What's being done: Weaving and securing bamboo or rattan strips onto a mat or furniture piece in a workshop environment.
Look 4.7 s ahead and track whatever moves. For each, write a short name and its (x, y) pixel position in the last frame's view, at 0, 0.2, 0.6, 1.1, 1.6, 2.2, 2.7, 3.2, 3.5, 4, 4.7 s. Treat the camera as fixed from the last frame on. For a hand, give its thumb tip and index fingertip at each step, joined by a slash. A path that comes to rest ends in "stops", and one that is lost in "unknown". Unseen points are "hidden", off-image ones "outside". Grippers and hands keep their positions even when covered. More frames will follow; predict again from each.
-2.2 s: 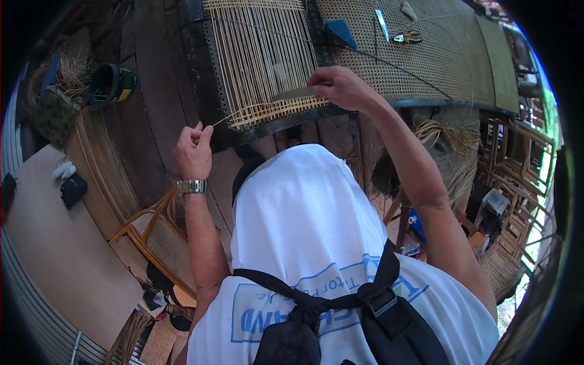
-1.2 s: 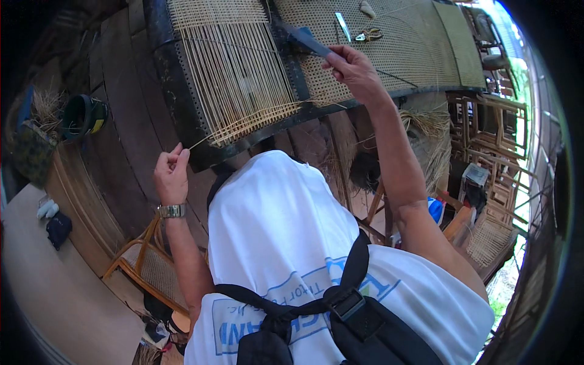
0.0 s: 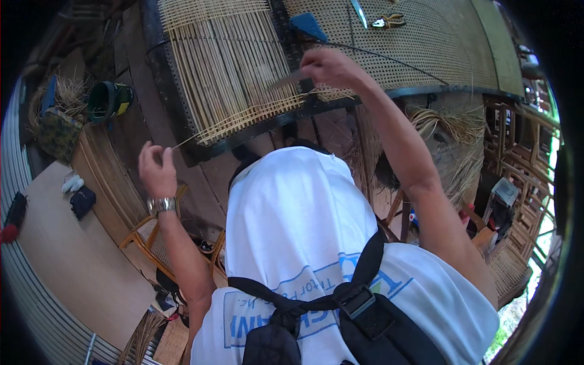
steel knife: (288, 79) (335, 52) (345, 80) (332, 101) (323, 51) stops
long thin rattan strip: (245, 112) (257, 109) (253, 112) (253, 114) (251, 112) (264, 108) (317, 97) (307, 90) (306, 96) (310, 86) (300, 92)
left hand: (168, 146)/(162, 149) (194, 141)/(190, 141) (299, 107)/(295, 94) (300, 108)/(295, 97) (292, 104)/(292, 95) (313, 98)/(314, 92) (314, 99)/(311, 99) (304, 85)/(309, 81) (300, 97)/(303, 91) (299, 95)/(299, 91) (295, 97)/(294, 92)
right hand: (306, 71)/(306, 70) (357, 56)/(354, 54) (337, 81)/(341, 77) (322, 100)/(323, 90) (321, 92)/(316, 78) (337, 98)/(339, 90) (326, 101)/(326, 93) (315, 91)/(314, 92) (316, 93)/(315, 95) (315, 91)/(317, 93) (306, 100)/(308, 95)

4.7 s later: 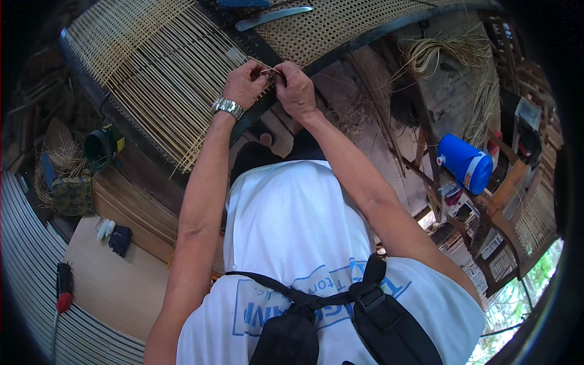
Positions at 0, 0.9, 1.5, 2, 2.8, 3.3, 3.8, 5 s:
long thin rattan strip: (268, 70) (265, 71) (272, 68) (264, 71) (267, 71) (271, 77) (277, 74) (219, 123)
short rattan piece: hidden hidden hidden hidden hidden hidden (281, 67) (317, 48)
left hand: (266, 77)/(263, 71) (267, 75)/(264, 69) (269, 73)/(266, 66) (267, 73)/(268, 68) (267, 75)/(270, 67) (269, 85)/(265, 74) (269, 77)/(264, 77) (264, 80)/(259, 83)
right hand: (278, 75)/(278, 70) (276, 75)/(276, 66) (279, 76)/(281, 71) (276, 78)/(279, 75) (277, 76)/(280, 72) (279, 82)/(279, 74) (284, 78)/(284, 69) (312, 50)/(313, 53)

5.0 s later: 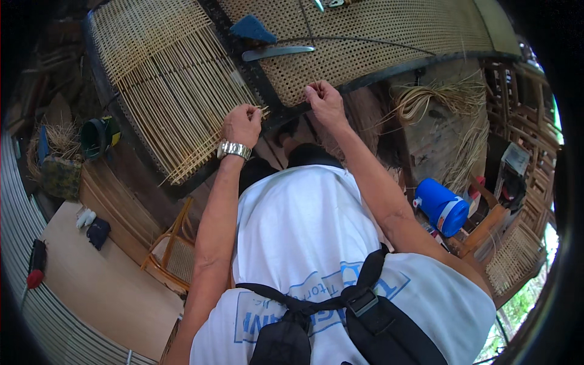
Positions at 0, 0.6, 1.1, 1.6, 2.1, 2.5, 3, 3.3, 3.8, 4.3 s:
short rattan piece: (312, 87) (301, 77) (302, 83) (409, 83) (437, 121) (419, 121) (380, 123) (296, 109) (291, 107) (249, 103)
right hand: (307, 89)/(308, 91) (301, 86)/(303, 87) (300, 88)/(303, 90) (402, 78)/(399, 81) (431, 116)/(429, 121) (430, 115)/(430, 120) (388, 134)/(385, 126) (296, 119)/(291, 113) (286, 115)/(282, 113) (266, 117)/(271, 115)

